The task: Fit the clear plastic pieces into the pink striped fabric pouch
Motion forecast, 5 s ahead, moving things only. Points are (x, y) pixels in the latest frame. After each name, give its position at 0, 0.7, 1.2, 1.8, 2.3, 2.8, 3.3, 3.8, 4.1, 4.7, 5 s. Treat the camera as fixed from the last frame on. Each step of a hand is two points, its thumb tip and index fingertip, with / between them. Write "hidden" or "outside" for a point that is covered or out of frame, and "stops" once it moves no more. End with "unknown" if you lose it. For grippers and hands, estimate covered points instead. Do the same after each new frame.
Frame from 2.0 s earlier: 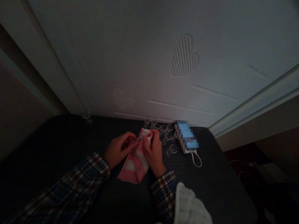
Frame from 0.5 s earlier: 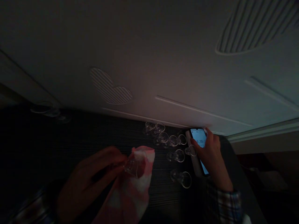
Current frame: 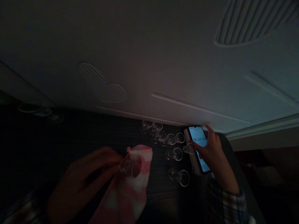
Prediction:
pink and white striped cloth: (128, 190) (126, 194) (126, 191) (126, 190) (126, 188) (127, 188) (126, 189) (127, 190) (127, 190) (126, 195) (121, 202)
small clear stemmed glass: (129, 165) (130, 162) (129, 161) (129, 161) (129, 160) (129, 161) (129, 161) (130, 160) (130, 160) (134, 157) (131, 157)
left hand: (114, 167)/(123, 164) (119, 166)/(126, 161) (117, 165)/(125, 159) (117, 166)/(124, 159) (116, 165)/(123, 159) (117, 166)/(124, 160) (117, 166)/(124, 160) (118, 165)/(126, 159) (119, 164)/(126, 160) (124, 164)/(128, 159) (125, 164)/(127, 161)
right hand: (192, 141)/(207, 126) (191, 139)/(206, 126) (191, 139)/(206, 126) (192, 139)/(207, 126) (191, 139)/(209, 126) (192, 139)/(209, 124) (192, 139)/(210, 125) (192, 138)/(210, 125) (192, 138)/(210, 125) (213, 153)/(209, 138) (136, 172)/(137, 151)

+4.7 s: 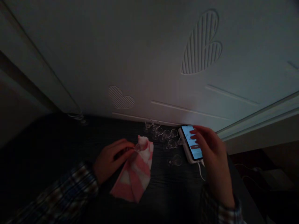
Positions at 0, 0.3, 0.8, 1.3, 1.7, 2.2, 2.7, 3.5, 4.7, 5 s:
pink and white striped cloth: (135, 172) (133, 174) (131, 176) (133, 176) (133, 178) (132, 184) (132, 184) (132, 183) stops
small clear stemmed glass: (140, 147) (138, 146) (137, 148) hidden hidden hidden hidden (137, 155) stops
left hand: (133, 151)/(136, 149) (134, 150)/(135, 150) (134, 153)/(133, 156) (136, 157)/(138, 151) (137, 158)/(136, 152) (139, 160)/(139, 162) (137, 162)/(138, 161) (136, 158)/(138, 157) (137, 157)/(139, 150) (139, 160)/(138, 152)
right hand: (192, 136)/(191, 128) (142, 151)/(142, 140) (145, 149)/(142, 144) (152, 145)/(145, 151) (153, 148)/(146, 150) (147, 153)/(146, 154) (151, 151)/(145, 155) (149, 151)/(151, 154) (150, 149)/(148, 152) (152, 148)/(148, 151)

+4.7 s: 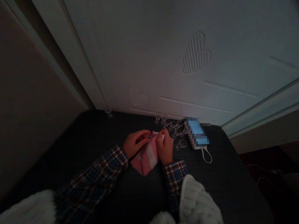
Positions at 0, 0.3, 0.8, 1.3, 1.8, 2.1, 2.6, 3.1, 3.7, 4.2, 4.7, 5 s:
small clear stemmed glass: (150, 136) (150, 138) (150, 137) (149, 138) (149, 135) (148, 134) (146, 135) (146, 134) (145, 133) (145, 136) (146, 133) (146, 131)
left hand: (150, 140)/(152, 136) (152, 142)/(151, 137) (151, 141)/(151, 132) (151, 141)/(149, 142) (150, 138)/(150, 134) (148, 137)/(149, 132) (143, 131)/(147, 129) (141, 131)/(145, 130) (140, 130)/(145, 127) (141, 131)/(145, 131) (143, 133)/(146, 128) (142, 132)/(147, 125)
right hand: (160, 134)/(158, 137) (162, 133)/(158, 136) (161, 133)/(158, 136) (163, 133)/(158, 137) (164, 133)/(157, 134) (164, 132)/(157, 133) (154, 138)/(152, 134) (153, 137)/(152, 134) (150, 139)/(148, 135) (151, 138)/(150, 142) (153, 139)/(151, 138) (154, 137)/(153, 139)

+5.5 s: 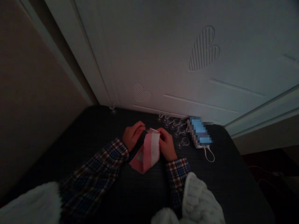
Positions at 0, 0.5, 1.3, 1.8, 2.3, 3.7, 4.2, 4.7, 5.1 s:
left hand: (144, 128)/(145, 131) (147, 129)/(151, 121) (147, 129)/(149, 126) (146, 129)/(149, 126) (145, 128)/(148, 124) (150, 132)/(148, 130) (148, 129)/(147, 129) (151, 133)/(149, 126) (151, 133)/(152, 126)
right hand: (156, 136)/(154, 137) (157, 135)/(156, 136) (157, 135)/(156, 136) (157, 136)/(157, 137) (157, 134)/(157, 136) (163, 130)/(162, 132) (159, 132)/(159, 126) (158, 133)/(157, 132) (161, 131)/(158, 131)

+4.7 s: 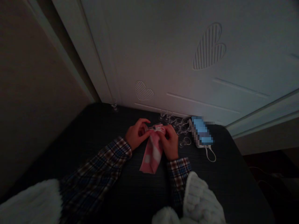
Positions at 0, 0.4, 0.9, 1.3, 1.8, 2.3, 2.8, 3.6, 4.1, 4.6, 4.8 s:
left hand: (152, 132)/(151, 124) (153, 132)/(154, 125) (149, 128)/(150, 131) (152, 132)/(154, 122) (151, 130)/(154, 128) (153, 133)/(153, 124) (151, 129)/(153, 128) (151, 129)/(154, 127) (152, 129)/(155, 129) (152, 131)/(152, 124) (152, 133)/(152, 123)

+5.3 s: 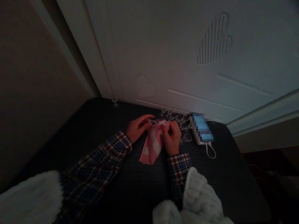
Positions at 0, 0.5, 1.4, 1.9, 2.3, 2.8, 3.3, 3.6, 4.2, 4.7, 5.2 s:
left hand: (152, 125)/(155, 118) (149, 121)/(153, 119) (153, 128)/(156, 119) (151, 123)/(155, 120) (153, 127)/(155, 121) (150, 123)/(156, 122) (152, 126)/(155, 121) (152, 127)/(154, 122) (154, 133)/(155, 123) (154, 133)/(156, 124) (155, 130)/(157, 123)

